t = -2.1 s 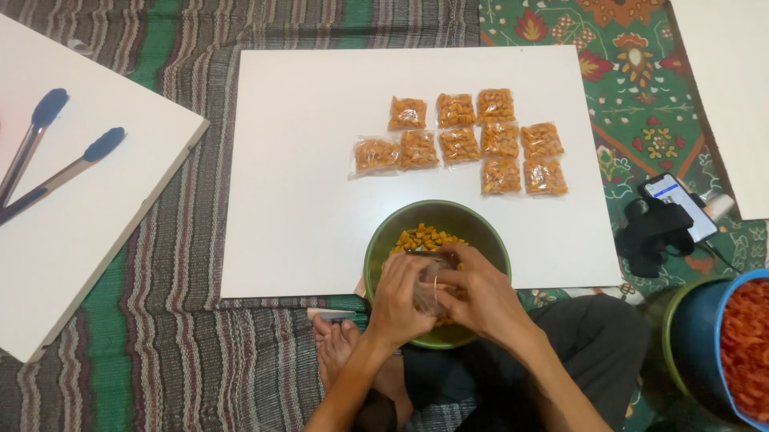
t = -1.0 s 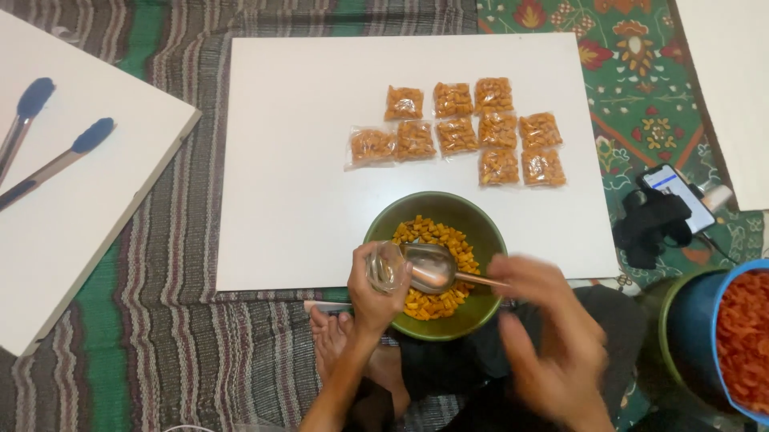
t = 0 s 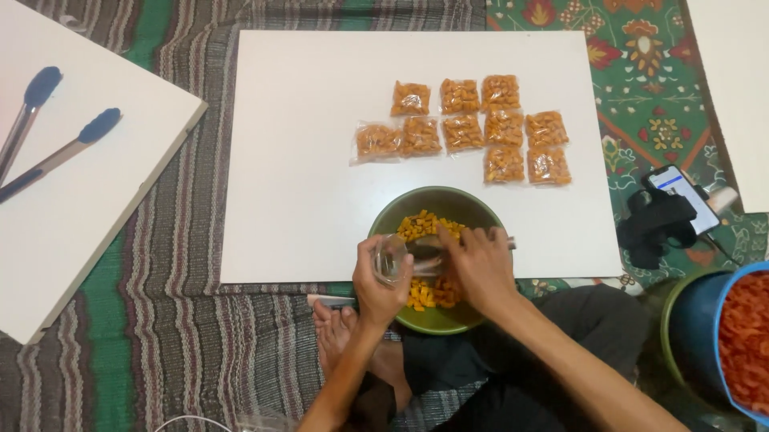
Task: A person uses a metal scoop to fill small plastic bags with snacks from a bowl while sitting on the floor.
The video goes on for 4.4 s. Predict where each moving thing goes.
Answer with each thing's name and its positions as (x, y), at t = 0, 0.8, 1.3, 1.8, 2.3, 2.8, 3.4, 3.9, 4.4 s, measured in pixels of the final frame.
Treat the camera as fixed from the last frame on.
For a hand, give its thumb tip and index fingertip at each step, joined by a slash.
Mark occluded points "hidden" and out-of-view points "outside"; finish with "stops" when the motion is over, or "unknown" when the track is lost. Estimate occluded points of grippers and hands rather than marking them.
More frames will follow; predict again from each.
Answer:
metal scoop: (440, 254) (452, 259) (505, 239) (480, 241) (506, 228) (459, 272) stops
small clear plastic bag: (389, 262) (393, 262) (400, 265) (415, 265) (413, 261) (426, 259) (440, 250) (453, 259) (452, 262)
left hand: (410, 254)/(390, 238) (411, 257)/(390, 239) (417, 259)/(398, 238) (425, 263)/(414, 239) (427, 264)/(404, 234) (440, 251)/(418, 229) (429, 258)/(412, 210) (436, 257)/(431, 256) (430, 255)/(435, 250)
right hand: (456, 264)/(441, 230) (458, 255)/(449, 245) (520, 231)/(511, 215) (510, 220)/(506, 213) (535, 209)/(536, 194) (463, 260)/(455, 224) (460, 246)/(458, 239) (443, 277)/(453, 242) (453, 279)/(445, 259)

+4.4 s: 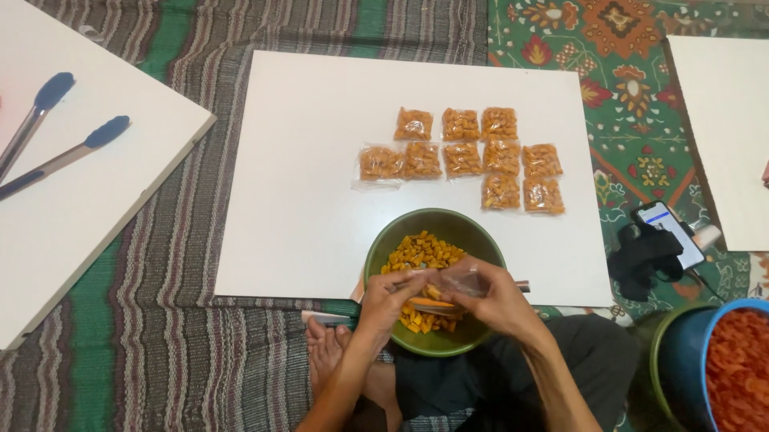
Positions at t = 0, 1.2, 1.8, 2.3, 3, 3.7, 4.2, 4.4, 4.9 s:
left hand: (425, 277)/(430, 273) (457, 312)/(447, 280) (450, 319)/(443, 272) (457, 311)/(445, 278) (421, 271)/(437, 275) (449, 296)/(437, 269) (436, 299)/(434, 260) (438, 299)/(432, 261) (430, 285)/(431, 263)
right hand: (448, 301)/(440, 281) (462, 291)/(465, 280) (464, 290)/(466, 278) (452, 295)/(454, 281) (458, 286)/(455, 277) (465, 284)/(465, 274) (459, 299)/(461, 273) (486, 273)/(470, 270) (471, 285)/(473, 266)

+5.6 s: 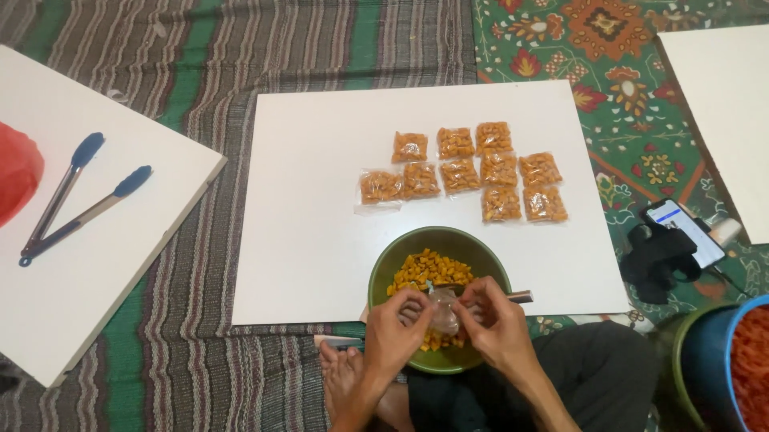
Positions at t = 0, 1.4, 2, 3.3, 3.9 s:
small clear plastic bag: (442, 313) (432, 314) (425, 305) (439, 294) (434, 305)
left hand: (433, 312)/(428, 308) (422, 306)/(425, 293) (427, 318)/(429, 287) (410, 288)/(414, 289) (414, 288)/(413, 272)
right hand: (455, 311)/(463, 303) (450, 310)/(447, 298) (438, 305)/(433, 286) (429, 309)/(450, 263) (461, 305)/(465, 264)

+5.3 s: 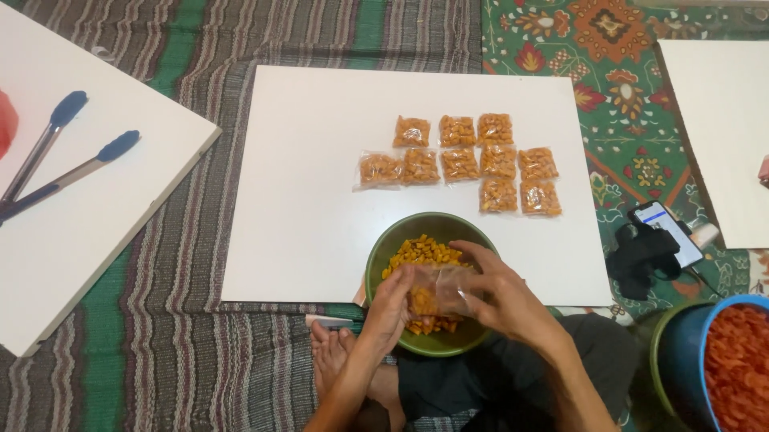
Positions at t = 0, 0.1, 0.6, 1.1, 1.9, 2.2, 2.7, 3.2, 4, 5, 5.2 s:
metal scoop: (454, 296) (454, 296) (454, 296) (464, 285) (452, 275) (481, 266) (521, 249) (488, 251) (456, 278) stops
small clear plastic bag: (437, 292) (435, 294) (419, 287) (384, 292) (382, 294) (391, 290) (412, 279) (426, 284) (439, 282) (447, 281) (442, 284)
left hand: (410, 264)/(427, 273) (406, 260)/(430, 271) (374, 251)/(406, 259) (360, 275)/(384, 268) (357, 284)/(376, 271) (366, 277)/(380, 269) (387, 274)/(403, 271) (414, 279)/(432, 270) (420, 282)/(423, 262) (445, 303)/(442, 305) (435, 292)/(438, 285)
right hand: (461, 299)/(455, 301) (458, 304)/(445, 301) (486, 260)/(478, 250) (479, 272)/(470, 258) (462, 264)/(450, 252) (496, 256)/(482, 237) (544, 233)/(526, 212) (502, 234)/(492, 197) (433, 319)/(454, 259) (442, 289)/(452, 273) (458, 294)/(462, 274)

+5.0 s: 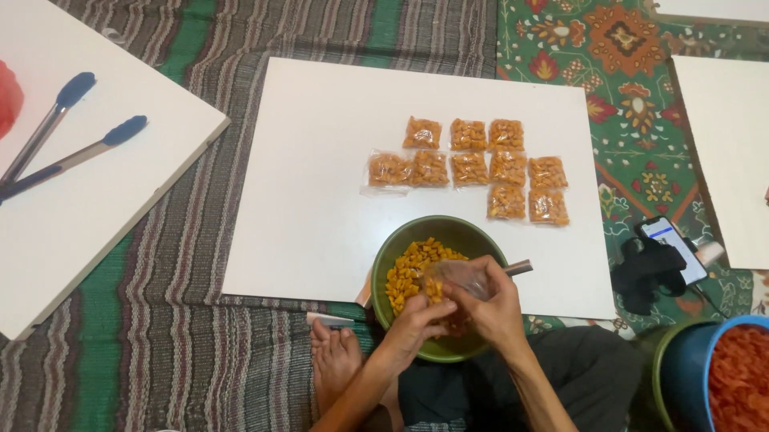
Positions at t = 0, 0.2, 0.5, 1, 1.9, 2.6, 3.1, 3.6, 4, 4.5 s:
small clear plastic bag: (452, 283) (446, 286) (443, 288) (447, 292) (446, 295) (441, 297) (446, 295) (446, 288) (444, 300) (441, 284)
left hand: (448, 306)/(445, 307) (439, 295)/(442, 287) (438, 296)/(441, 290) (434, 294)/(444, 282) (420, 279)/(434, 277) (423, 278)/(431, 275) (429, 275)/(429, 275) (429, 280)/(433, 267) (432, 296)/(438, 281) (459, 296)/(440, 300)
right hand: (447, 292)/(457, 276) (462, 297)/(467, 278) (460, 295)/(465, 269) (462, 299)/(465, 265) (476, 293)/(470, 272) (485, 302)/(460, 288) (489, 315)/(468, 269) (469, 304)/(457, 262) (481, 322)/(452, 273) (474, 303)/(449, 260)

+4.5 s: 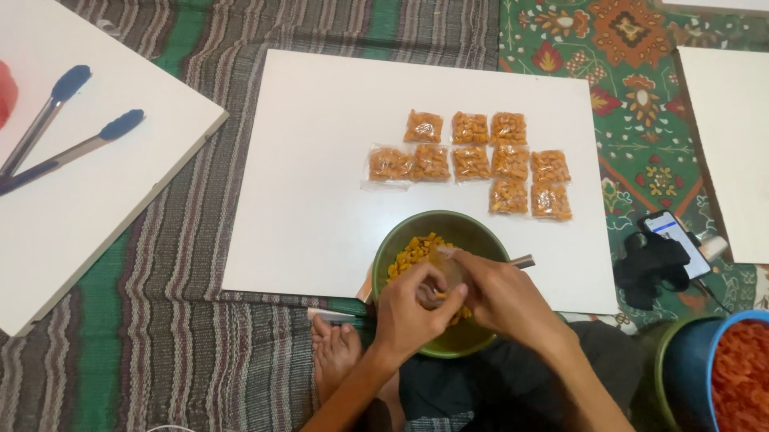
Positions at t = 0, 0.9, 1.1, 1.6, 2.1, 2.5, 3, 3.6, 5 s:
metal scoop: (466, 276) (466, 276) (466, 276) (466, 276) (466, 276) (453, 278) (464, 266) (457, 282) (534, 237)
small clear plastic bag: (441, 278) (429, 277) (431, 280) (437, 283) (432, 280) (397, 278) (392, 278) (393, 277) (416, 275)
left hand: (460, 290)/(441, 294) (437, 282)/(413, 287) (420, 279)/(408, 289) (409, 254)/(402, 242) (413, 260)/(424, 260) (371, 266)/(391, 257) (366, 270)/(382, 253) (366, 268)/(384, 253) (391, 266)/(412, 249)
right hand: (475, 297)/(449, 253) (451, 292)/(426, 270) (451, 294)/(434, 272) (459, 302)/(445, 275) (461, 292)/(450, 278) (461, 278)/(463, 254) (481, 248)/(480, 246) (464, 266)/(452, 258) (559, 198)/(547, 191)

